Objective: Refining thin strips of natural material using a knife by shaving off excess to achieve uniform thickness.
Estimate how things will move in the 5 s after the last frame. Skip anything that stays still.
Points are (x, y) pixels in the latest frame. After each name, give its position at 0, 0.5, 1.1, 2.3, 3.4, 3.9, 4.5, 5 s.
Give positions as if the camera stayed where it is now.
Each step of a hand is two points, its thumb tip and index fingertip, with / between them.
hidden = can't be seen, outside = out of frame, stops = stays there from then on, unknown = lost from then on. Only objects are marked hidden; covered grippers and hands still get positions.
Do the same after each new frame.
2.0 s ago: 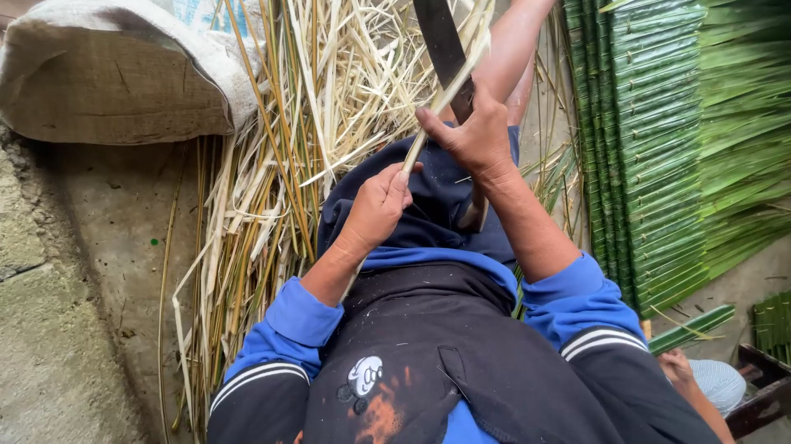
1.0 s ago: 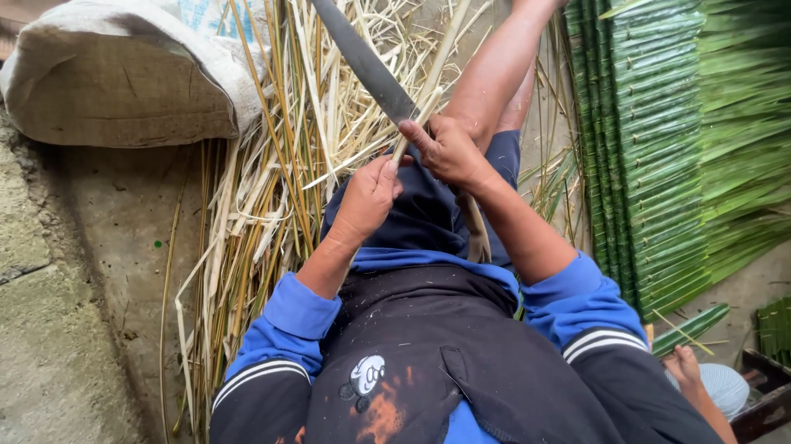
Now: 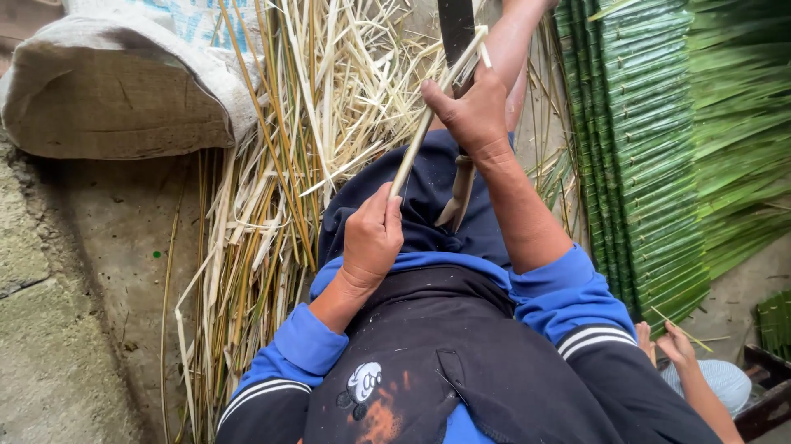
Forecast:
long knife with wooden handle: (462, 81) (449, 86) (451, 86) (447, 83) (434, 97) (411, 110) (435, 90) (421, 94)
long strip, pale on one side and green on the other: (423, 130) (419, 131) (422, 125) (416, 116) (424, 116) (421, 106) (331, 85) (319, 86)
short pale shaving strip: hidden hidden hidden hidden hidden hidden (452, 78) (414, 72)
left hand: (394, 201)/(397, 185) (390, 195)/(392, 179) (391, 187)/(393, 173) (396, 178)/(393, 155) (391, 185)/(399, 190) (389, 176)/(399, 181) (325, 166)/(334, 151) (315, 166)/(315, 145)
right hand: (429, 86)/(448, 63) (416, 92)/(431, 81) (424, 100)/(448, 94) (434, 80)/(437, 102) (434, 92)/(439, 135) (413, 116)/(423, 143) (441, 91)/(449, 129) (399, 158)/(422, 93)

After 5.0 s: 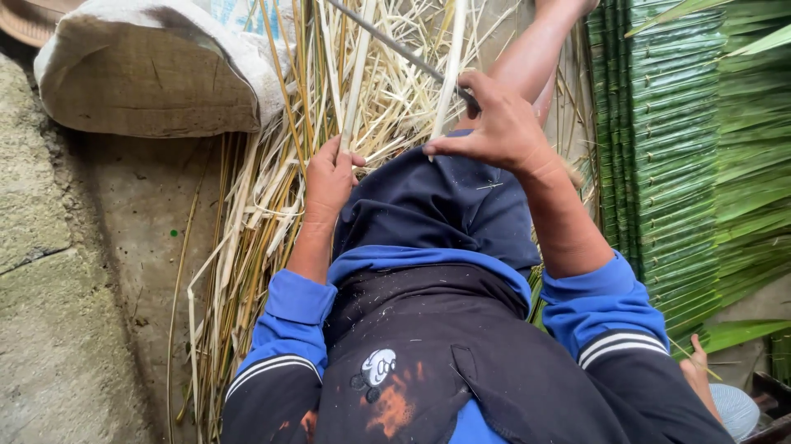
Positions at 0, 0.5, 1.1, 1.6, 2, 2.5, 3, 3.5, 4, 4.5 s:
long knife with wooden handle: (460, 91) (551, 104) (520, 96) (444, 134) (448, 124) (474, 111) (505, 77) (482, 88) (476, 88) (533, 39)
long strip, pale on one side and green on the other: (357, 76) (304, 70) (369, 62) (461, 72) (466, 76) (471, 101) (457, 108) (451, 116) (437, 121) (442, 133)
short pale shaving strip: (451, 72) (459, 71) (417, 101) stops
left hand: (345, 155)/(346, 134) (303, 150)/(293, 127) (356, 136)/(358, 121) (426, 144)/(430, 148) (435, 142)/(436, 137) (432, 164)/(435, 147) (408, 188)/(412, 170) (399, 198)/(402, 179) (379, 212)/(383, 193) (358, 246)/(362, 228)
right hand: (431, 153)/(461, 91) (499, 163)/(530, 70) (525, 103)/(526, 115) (434, 146)/(463, 137) (439, 136)/(470, 131) (467, 124)/(489, 135) (489, 83)/(518, 100) (475, 99)/(506, 109) (471, 97)/(500, 100) (526, 48)/(539, 73)

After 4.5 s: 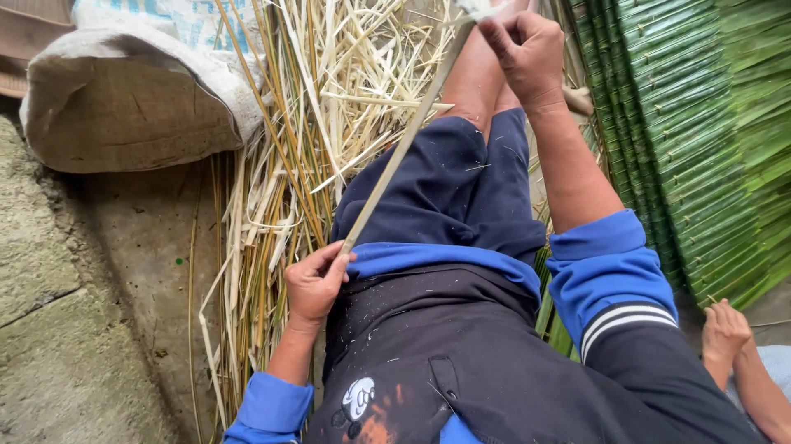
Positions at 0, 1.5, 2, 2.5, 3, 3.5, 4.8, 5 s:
long knife with wooden handle: (488, 15) (431, 90) (413, 97) (400, 129) (415, 74) (409, 94) (382, 137) (407, 74)
long strip, pale on one side and green on the other: (410, 130) (403, 97) (381, 103) (380, 100) (375, 127) (376, 105) (364, 109) (375, 108)
left hand: (344, 258)/(346, 240) (384, 169)/(392, 167) (364, 185)/(369, 188) (360, 192)/(366, 195) (350, 223)/(360, 222) (360, 178)/(367, 188) (355, 194)/(358, 202) (356, 205)/(356, 215)
right hand: (482, 25)/(503, 48) (418, 104)/(445, 91) (396, 105)/(430, 105) (395, 137)/(416, 128) (410, 78)/(430, 95) (401, 103)/(428, 104) (365, 152)/(400, 132) (392, 86)/(431, 84)

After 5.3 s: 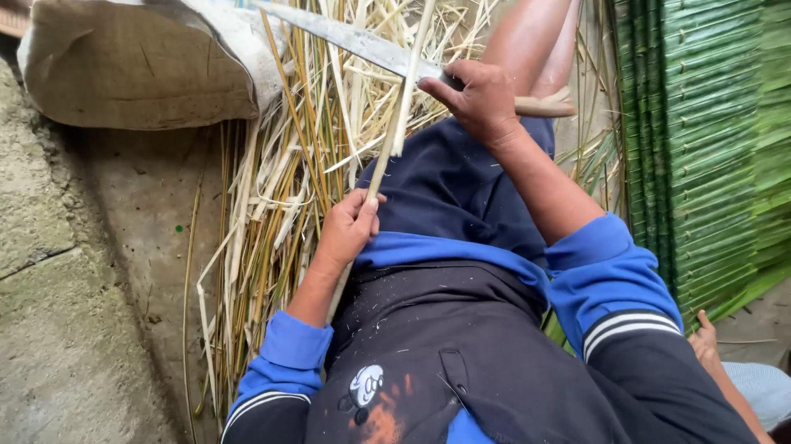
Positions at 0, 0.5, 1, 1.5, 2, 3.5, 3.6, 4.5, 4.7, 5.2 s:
long knife with wooden handle: (433, 74) (424, 105) (425, 84) (426, 72) (415, 99) (565, 42) (560, 32) (521, 42) (522, 42) (528, 24)
long strip, pale on one side and green on the other: (392, 130) (407, 85) (402, 100) (396, 105) (390, 99) (387, 104) (401, 100) (452, 119) stops
left hand: (373, 203)/(384, 204) (379, 152)/(394, 170) (376, 180)/(387, 193) (370, 192)/(382, 203) (366, 201)/(375, 208) (380, 155)/(378, 148) (388, 171)/(382, 165) (407, 227)/(398, 221) stops
right hand: (424, 82)/(452, 87) (412, 124)/(437, 105) (414, 95)/(446, 92) (415, 83)/(450, 76) (400, 111)/(435, 99) (552, 47)/(545, 63) (549, 41)/(546, 45) (488, 46)/(507, 33) (491, 47)/(506, 35) (480, 44)/(501, 34)

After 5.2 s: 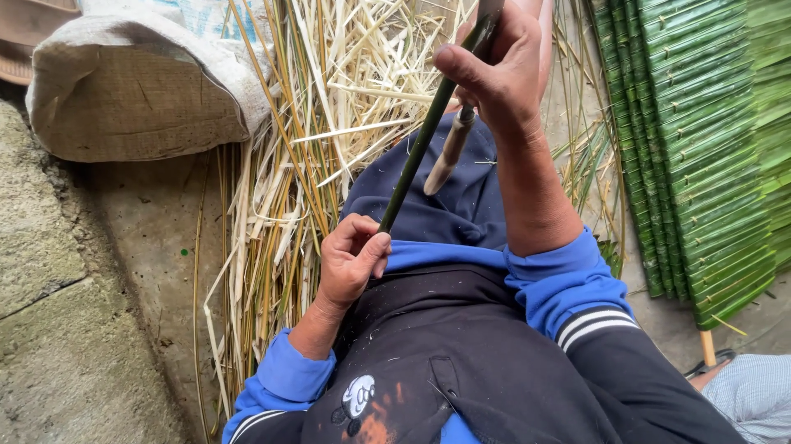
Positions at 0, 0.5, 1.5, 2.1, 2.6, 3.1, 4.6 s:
long knife with wooden handle: (484, 37) (478, 39) (478, 38) (466, 52) (453, 59) (443, 80) (463, 87)
long strip, pale on one side and green on the other: (425, 133) (421, 135) (425, 136) (417, 137) (411, 145) (409, 140) (426, 133)
left hand: (386, 239)/(378, 237) (387, 241)/(379, 240) (387, 244)/(379, 243) (382, 241)/(378, 241) (381, 236)/(378, 237) (383, 223)/(380, 223) (387, 203)/(397, 219)
right hand: (439, 60)/(462, 47) (435, 59)/(457, 50) (431, 54)/(456, 51) (420, 71)/(440, 45) (440, 81)/(440, 73) (467, 78)/(441, 107) (472, 61)/(458, 102)

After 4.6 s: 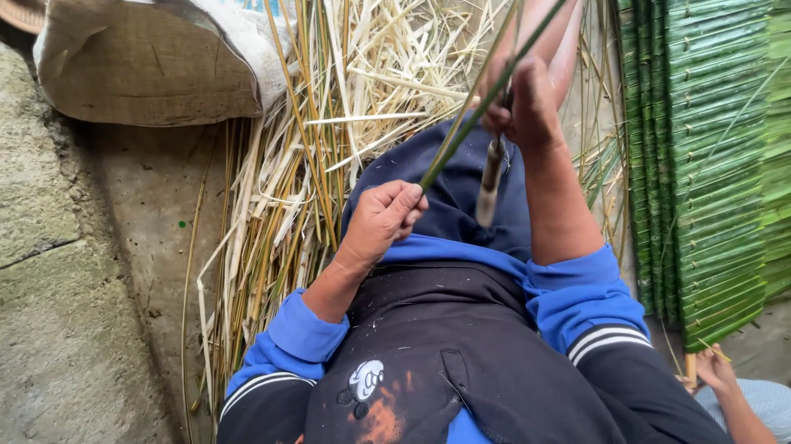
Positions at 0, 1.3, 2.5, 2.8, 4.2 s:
long knife with wooden handle: (508, 80) (502, 55) (546, 41) (547, 48) (556, 54)
long strip, pale on one side and green on the other: (463, 123) (458, 108) (471, 120) stops
left hand: (415, 190)/(422, 208) (409, 188)/(416, 204) (404, 216)/(418, 224) (407, 203)/(417, 219) (403, 222)/(409, 231)
right hand: (523, 55)/(499, 96) (503, 67)/(495, 89) (560, 36)/(541, 74) (553, 49)/(541, 72) (589, 21)/(554, 52)

